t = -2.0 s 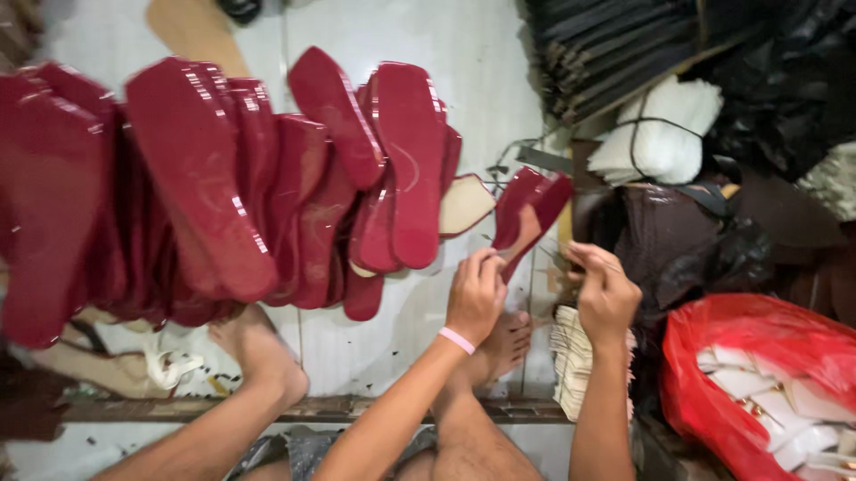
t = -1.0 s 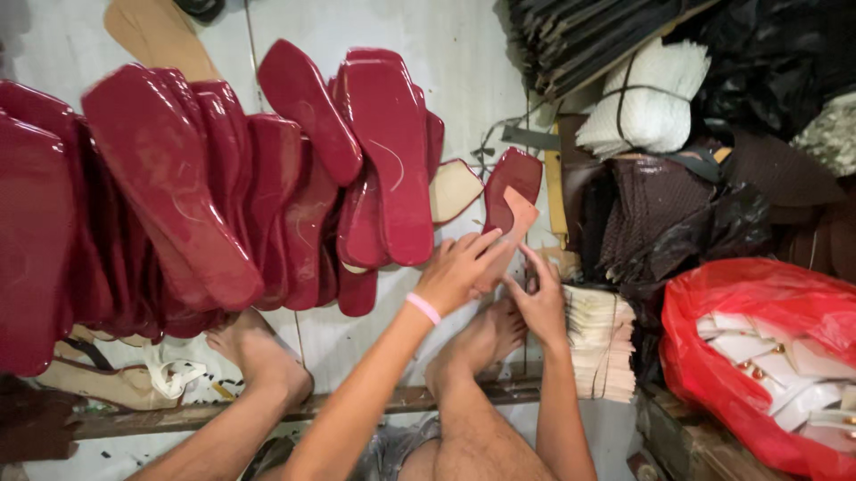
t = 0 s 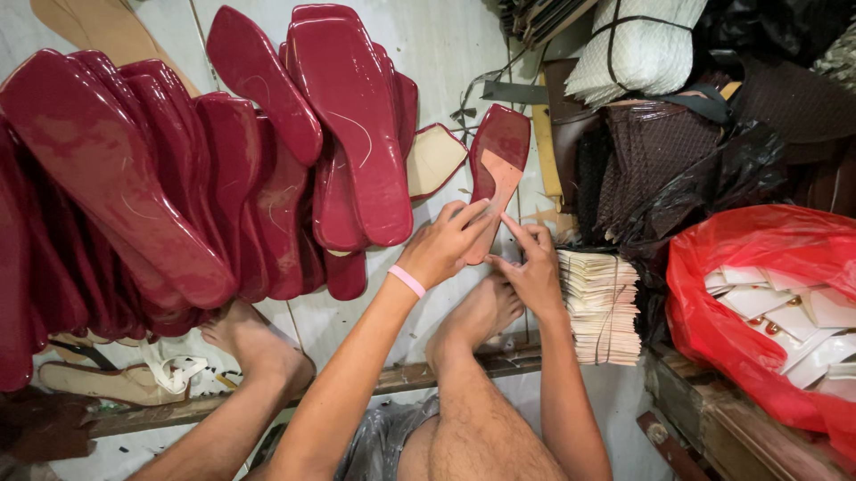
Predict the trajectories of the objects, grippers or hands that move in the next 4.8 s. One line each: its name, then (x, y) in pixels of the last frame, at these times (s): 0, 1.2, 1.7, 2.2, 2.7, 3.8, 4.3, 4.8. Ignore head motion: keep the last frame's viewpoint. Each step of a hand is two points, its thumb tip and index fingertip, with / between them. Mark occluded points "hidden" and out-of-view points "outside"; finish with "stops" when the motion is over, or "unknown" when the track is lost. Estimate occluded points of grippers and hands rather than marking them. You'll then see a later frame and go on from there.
peach flat template: (498, 195) (499, 192) (499, 184) (508, 205) (448, 166) (216, 335) (119, 307) (168, 425)
thin marking pen: hidden (543, 213) (491, 208) (484, 167) hidden hidden hidden hidden
glossy red insole: (495, 174) (494, 169) (494, 166) (502, 160) (442, 157) (207, 262) (118, 144) (118, 144)
left hand: (461, 256)/(492, 213) (467, 250)/(478, 223) (468, 256)/(478, 218) (486, 262)/(487, 230) (417, 241)/(402, 217) outside outside outside
right hand: (487, 261)/(506, 216) (573, 212)/(554, 209) (496, 210)/(490, 203) (505, 175)/(497, 164) (501, 179)/(488, 187) (176, 326)/(184, 330) outside (172, 376)/(152, 366)

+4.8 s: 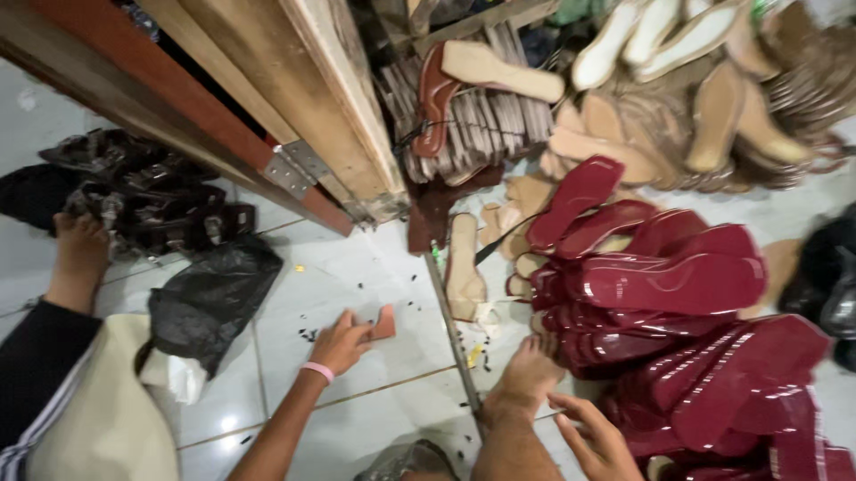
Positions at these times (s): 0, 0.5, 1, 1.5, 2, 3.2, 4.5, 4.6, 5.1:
peach flat template: (374, 327) (344, 304) stops
black cord: (475, 131) (475, 131) (516, 142) (582, 354) outside outside stops
left hand: (368, 347)/(367, 333) (487, 151)/(488, 106) (485, 150)/(488, 126) outside (536, 349)/(536, 349) outside outside outside outside
right hand: (561, 422)/(554, 397) (633, 463)/(630, 436) outside/(644, 475) outside outside outside outside outside outside

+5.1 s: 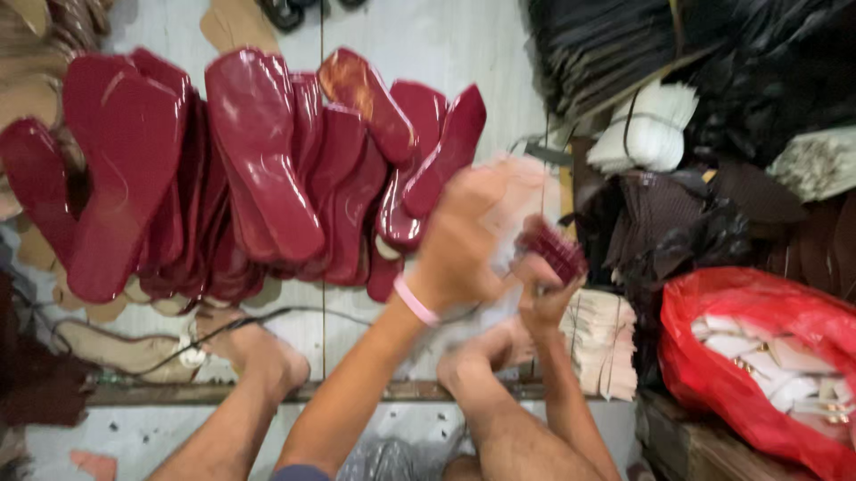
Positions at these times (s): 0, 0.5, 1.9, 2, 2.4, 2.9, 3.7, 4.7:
black cord: (328, 311) (328, 311) (364, 307) (390, 301) (434, 252) (306, 291) stops
stack of red insoles: (551, 251) (528, 237) (474, 270) (482, 272) (501, 261) (511, 244) stops
stack of red insoles: (257, 160) (257, 160) (257, 160) (257, 160) (257, 160) (257, 160) (231, 140) (630, 226)
left hand: (560, 280)/(566, 206) (531, 269)/(513, 197) (468, 271)/(452, 251) (476, 275)/(459, 251) (499, 260)/(479, 241) (507, 253)/(484, 238) (286, 192)/(182, 159) (504, 247)/(485, 202)
right hand: (526, 269)/(563, 252) (519, 264)/(532, 250) (552, 258)/(553, 252) (581, 240)/(577, 239) (649, 253)/(665, 220) (527, 258)/(554, 237) (421, 238)/(421, 219) (589, 240)/(643, 230)

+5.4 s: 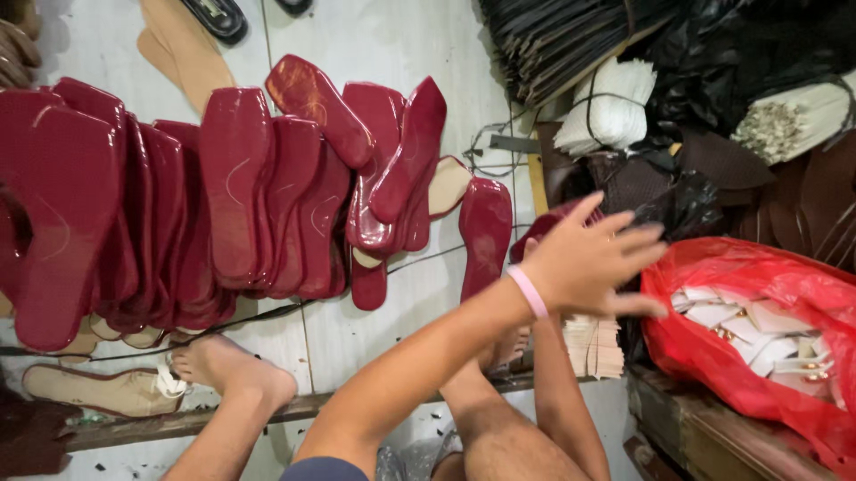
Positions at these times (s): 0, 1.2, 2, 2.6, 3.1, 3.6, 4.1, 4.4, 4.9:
stack of red insoles: (555, 224) (470, 250) stops
stack of red insoles: (395, 163) (392, 167) (406, 170) (433, 283) (437, 302) (486, 260) (495, 257) (494, 247) (494, 247)
stack of red insoles: (238, 184) (238, 184) (238, 184) (238, 184) (238, 184) (238, 184) (238, 184) (229, 177) (269, 180)
left hand: (669, 313)/(658, 245) (380, 193)/(324, 177) (395, 232)/(355, 202) (401, 329)/(393, 220) (442, 359)/(425, 265) (360, 265)/(344, 226) (380, 208)/(351, 178) (253, 218)/(162, 205) (273, 232)/(211, 209)
right hand: (525, 243)/(556, 219) (432, 231)/(450, 202) (392, 215)/(398, 200) (410, 291)/(422, 257) (409, 313)/(429, 284) (473, 290)/(478, 258) (489, 265)/(520, 237) (535, 263)/(550, 242) (528, 256)/(529, 237)

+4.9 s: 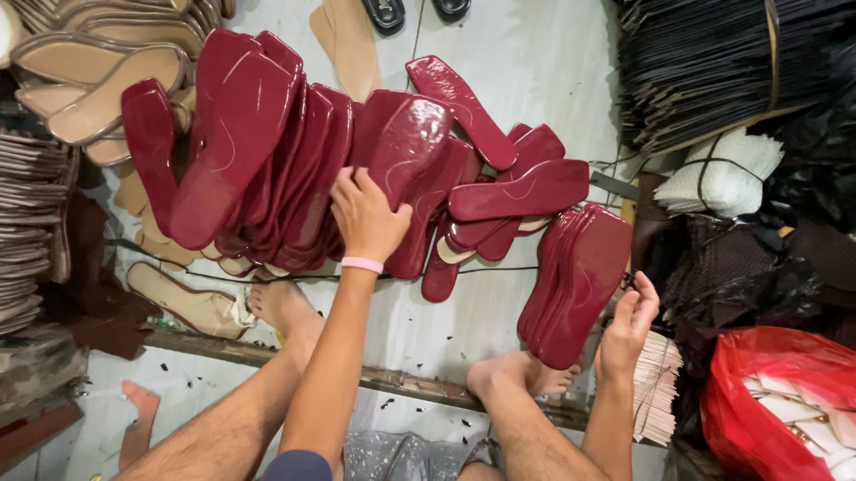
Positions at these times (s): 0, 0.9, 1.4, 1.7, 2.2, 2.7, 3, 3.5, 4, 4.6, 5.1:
stack of red insoles: (401, 158) (429, 138) (774, 359) (701, 341) (783, 381) (602, 292) (602, 292) (601, 286) (599, 290) (607, 288) (607, 288)
glossy red insole: hidden (486, 178) (486, 178) (486, 178) (486, 178) (460, 187) (399, 136) (426, 173) (408, 191) stops
stack of red insoles: (518, 194) (518, 194) (518, 194) (518, 194) (518, 194) (518, 194) (518, 194) (518, 194) (541, 187) (591, 166) (733, 336)
left hand: (404, 202)/(363, 167) (436, 202)/(379, 146) (617, 358)/(629, 275) (705, 366)/(717, 301) (758, 427)/(795, 351) (442, 206)/(445, 155) (421, 185)/(377, 161) (435, 220)/(374, 174) (521, 230)/(502, 168) (541, 269)/(511, 201) (659, 361)/(663, 256)
right hand: (635, 292)/(637, 274) (638, 297)/(647, 274) (699, 364)/(763, 362) (676, 367)/(728, 359) (690, 367)/(715, 352) (601, 293)/(613, 272) (613, 294)/(643, 277) (605, 290)/(622, 262) (660, 300)/(655, 271) (671, 332)/(695, 288) (654, 342)/(680, 310)

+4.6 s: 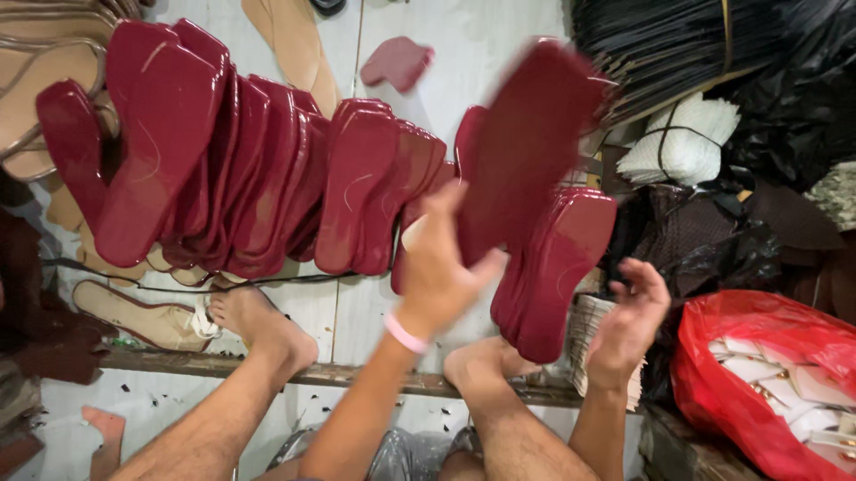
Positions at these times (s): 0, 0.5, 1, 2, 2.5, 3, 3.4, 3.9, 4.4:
stack of red insoles: (524, 154) (683, 310) (600, 258) (578, 269) (576, 271) (575, 273) (578, 269) hidden hidden
stack of red insoles: (365, 192) (365, 192) (365, 192) (325, 155) (250, 195) (409, 191) (419, 195) (642, 251) (623, 263)
left hand: (496, 260)/(458, 192) (616, 345)/(611, 238) (479, 235)/(449, 201) (337, 204)/(284, 183) (257, 190)/(186, 213) (404, 235)/(357, 181) (403, 238)/(370, 187) (633, 352)/(567, 240) (630, 172)/(627, 129)
right hand: (629, 312)/(650, 263) (616, 319)/(639, 284) (600, 291)/(616, 260) (594, 283)/(596, 257) (589, 283)/(600, 256) (589, 279)/(600, 253) (595, 278)/(611, 252) (612, 296)/(641, 255) (617, 302)/(636, 246)

